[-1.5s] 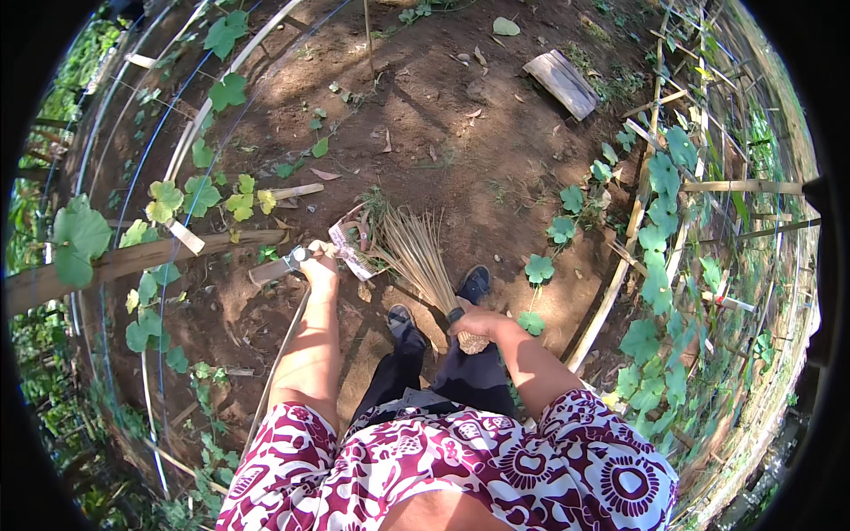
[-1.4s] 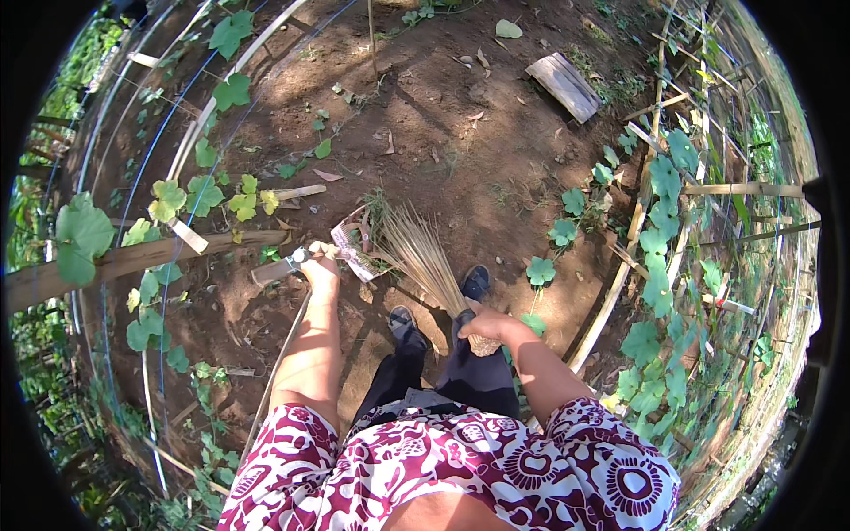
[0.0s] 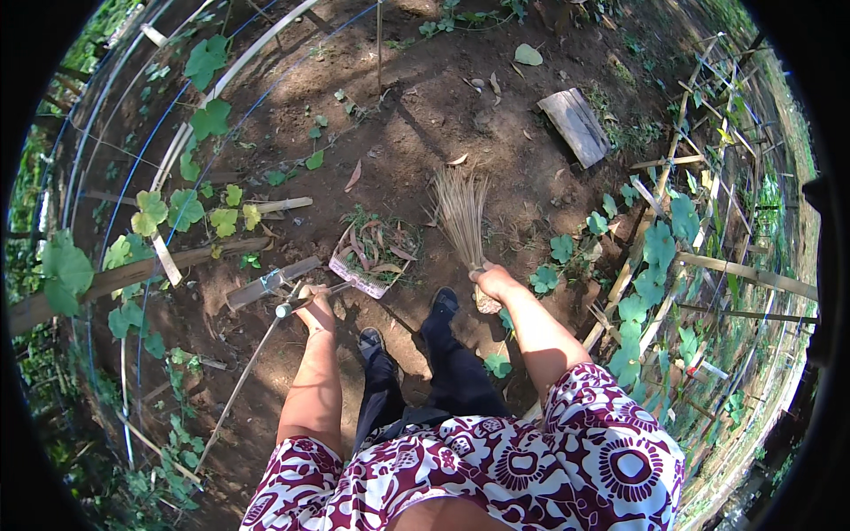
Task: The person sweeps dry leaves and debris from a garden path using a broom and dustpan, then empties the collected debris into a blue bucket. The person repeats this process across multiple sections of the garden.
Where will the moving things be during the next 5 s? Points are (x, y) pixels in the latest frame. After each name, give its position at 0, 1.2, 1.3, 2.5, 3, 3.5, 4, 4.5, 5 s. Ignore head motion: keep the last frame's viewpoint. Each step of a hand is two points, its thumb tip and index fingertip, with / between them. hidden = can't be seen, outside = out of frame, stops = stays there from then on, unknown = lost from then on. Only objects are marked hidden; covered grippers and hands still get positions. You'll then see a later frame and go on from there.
straw stick broom: (467, 236) (431, 248) (429, 253) (495, 236) (549, 193) (591, 138) (619, 76) (587, 39) (607, 52)
long-handled dustpan: (369, 262) (361, 272) (360, 272) (388, 253) (473, 162) (548, 97) (551, 85) (511, 68) (518, 53)
left hand: (322, 290)/(322, 292) (326, 300)/(329, 302) (325, 300)/(329, 302) (314, 286)/(310, 289) (379, 165)/(380, 157) (491, 55)/(495, 50) (477, 52)/(475, 49) (437, 50)/(435, 48) (451, 38)/(449, 36)
right hand: (473, 274)/(481, 264) (464, 290)/(475, 271) (464, 305)/(474, 280) (534, 331)/(532, 324) (565, 286)/(560, 279) (598, 220)/(589, 223) (622, 124)/(612, 125) (586, 60)/(575, 63) (621, 62)/(618, 65)

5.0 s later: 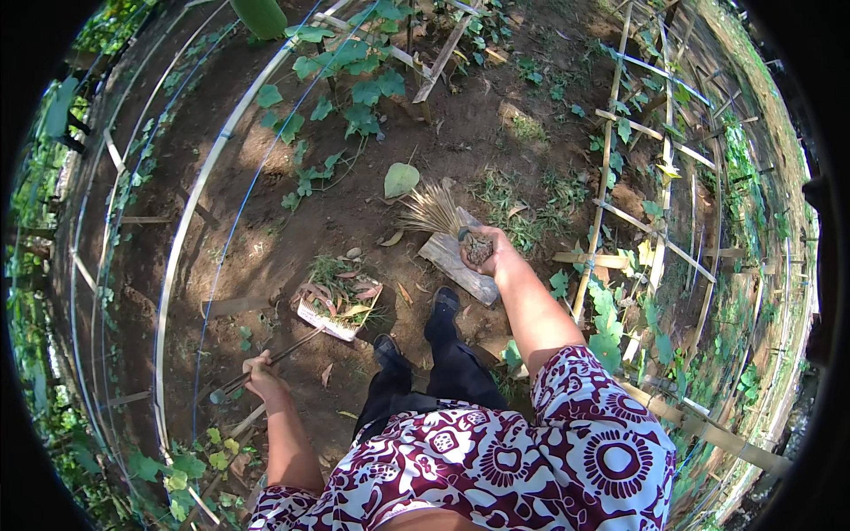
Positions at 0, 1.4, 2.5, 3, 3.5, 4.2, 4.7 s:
straw stick broom: (448, 222) (479, 212) (547, 248) (548, 212) (518, 236) (512, 231) (503, 225)
long-handled dustpan: (336, 305) (373, 217) (407, 184) (422, 164) (422, 171) (414, 173) (407, 172)
left hand: (262, 361)/(259, 364) (255, 284)/(253, 282) (291, 200)/(291, 198) (360, 146)/(360, 142) (406, 144)/(410, 146) (403, 147)/(405, 149) (388, 151)/(390, 154)
right hand: (471, 227)/(466, 235) (515, 223)/(503, 232) (528, 276)/(524, 279) (542, 262)/(541, 264) (517, 262)/(514, 273) (517, 249)/(517, 266) (495, 244)/(495, 255)

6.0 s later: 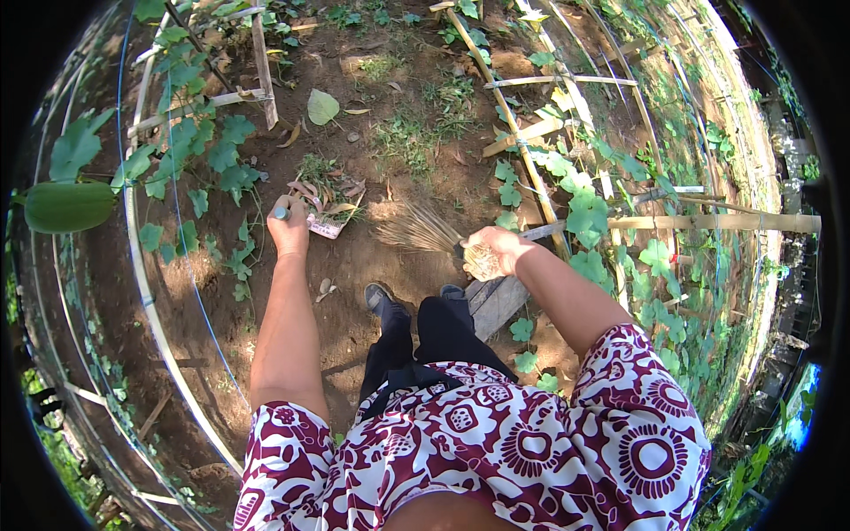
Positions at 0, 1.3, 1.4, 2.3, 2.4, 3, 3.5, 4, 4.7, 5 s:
straw stick broom: (436, 238) (464, 152) (446, 147) (437, 151) (429, 159) (458, 84) (416, 146) (433, 149) (422, 167) (436, 118)
long-handled dustpan: (331, 210) (375, 142) (377, 142) (378, 131) (377, 133) (374, 129) (366, 134) (360, 135) (348, 150) (357, 160)
left hand: (297, 205)/(301, 207) (307, 142)/(319, 164) (321, 139)/(333, 162) (372, 147)/(367, 163) (376, 150)/(370, 166) (361, 144)/(359, 161) (362, 152)/(364, 166) (364, 149)/(358, 166) (379, 161)/(372, 174) (346, 182)/(349, 169)
right hand: (464, 237)/(461, 242) (465, 175)/(463, 182) (450, 178)/(449, 183) (457, 199)/(457, 199) (463, 213)/(461, 212) (525, 127)/(515, 121) (464, 189)/(454, 176) (510, 194)/(493, 180) (481, 214)/(469, 201) (474, 161)/(471, 150)

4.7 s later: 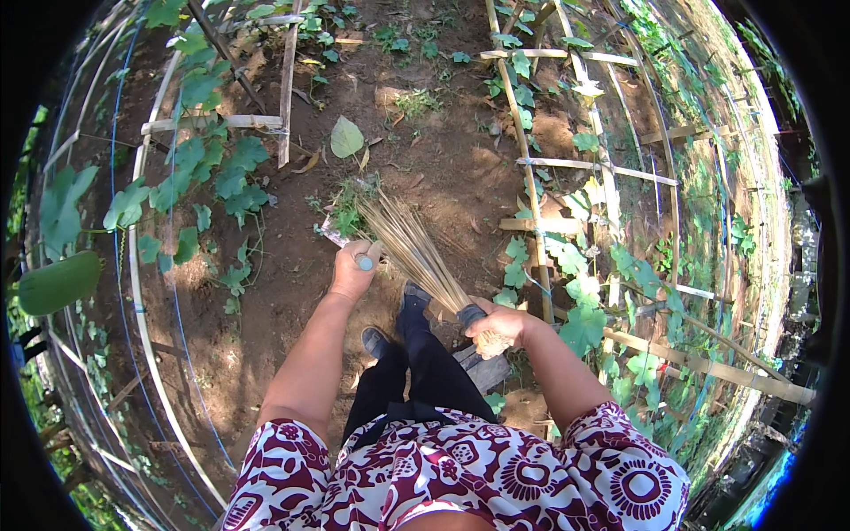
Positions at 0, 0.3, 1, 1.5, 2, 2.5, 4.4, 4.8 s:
straw stick broom: (421, 263) (450, 207) (391, 268) (385, 316) (374, 390) (379, 450) (438, 530) outside
long-handled dustpan: (348, 228) (355, 240) (337, 239) (318, 301) (337, 405) (376, 466) outside outside
left hand: (378, 248)/(368, 260) (340, 262)/(345, 249) (360, 318)/(357, 323) (369, 382)/(370, 386) (424, 435)/(426, 444) (449, 452)/(454, 457) (468, 504)/(472, 504) (465, 524)/(468, 525)
right hand: (467, 332)/(462, 307) (477, 270)/(480, 247) (456, 341)/(450, 309) (483, 352)/(457, 312) (476, 356)/(436, 342) (423, 398)/(384, 402) (410, 523)/(404, 524) outside

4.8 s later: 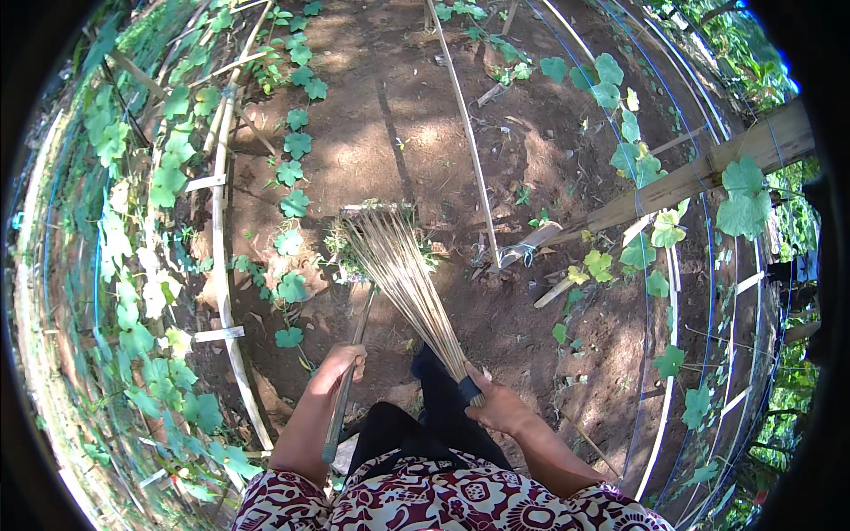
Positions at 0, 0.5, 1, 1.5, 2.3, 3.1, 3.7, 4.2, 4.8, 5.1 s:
straw stick broom: (417, 299) (398, 190) (381, 100) (380, 34) outside outside outside outside outside outside
long-handled dustpan: (373, 247) (365, 150) (356, 76) (357, 24) outside outside outside outside outside outside
left hand: (365, 355)/(359, 359) (344, 242)/(337, 245) (331, 140)/(322, 138) (344, 66)/(338, 63) (334, 4)/(330, 4) outside outside outside outside outside
right hand: (472, 412)/(475, 365) (449, 302)/(452, 258) (409, 167)/(422, 144) (416, 63)/(427, 58) (382, 1)/(393, 2) outside outside outside outside outside

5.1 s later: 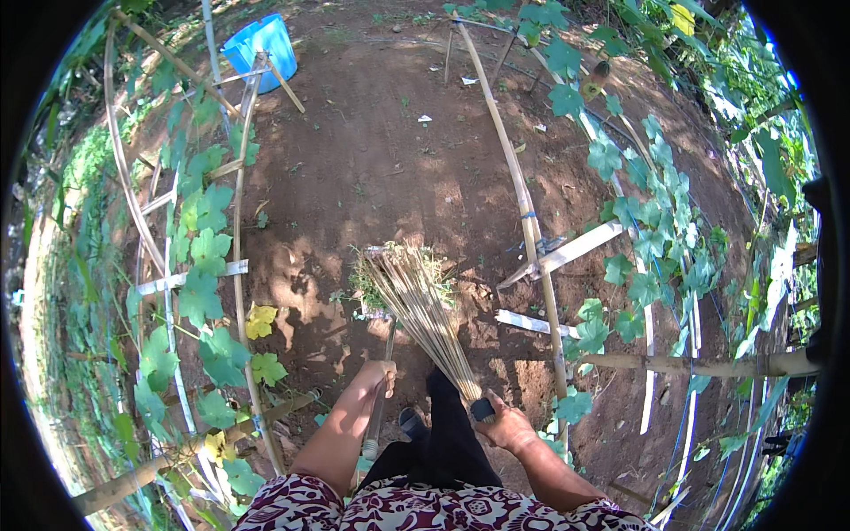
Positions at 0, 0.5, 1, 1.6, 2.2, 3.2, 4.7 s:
straw stick broom: (432, 331) (424, 222) (394, 142) (366, 71) (342, 2) outside outside
long-handled dustpan: (394, 284) (389, 185) (368, 127) (342, 63) (320, 0) outside outside
left hand: (396, 367)/(391, 375) (390, 261)/(388, 266) (369, 187)/(366, 189) (344, 101)/(339, 99) (318, 25)/(317, 24) (262, 1)/(263, 0) outside
right hand: (475, 428)/(492, 395) (473, 312)/(487, 288) (426, 197)/(447, 195) (394, 94)/(407, 96) (368, 9)/(376, 8) outside outside

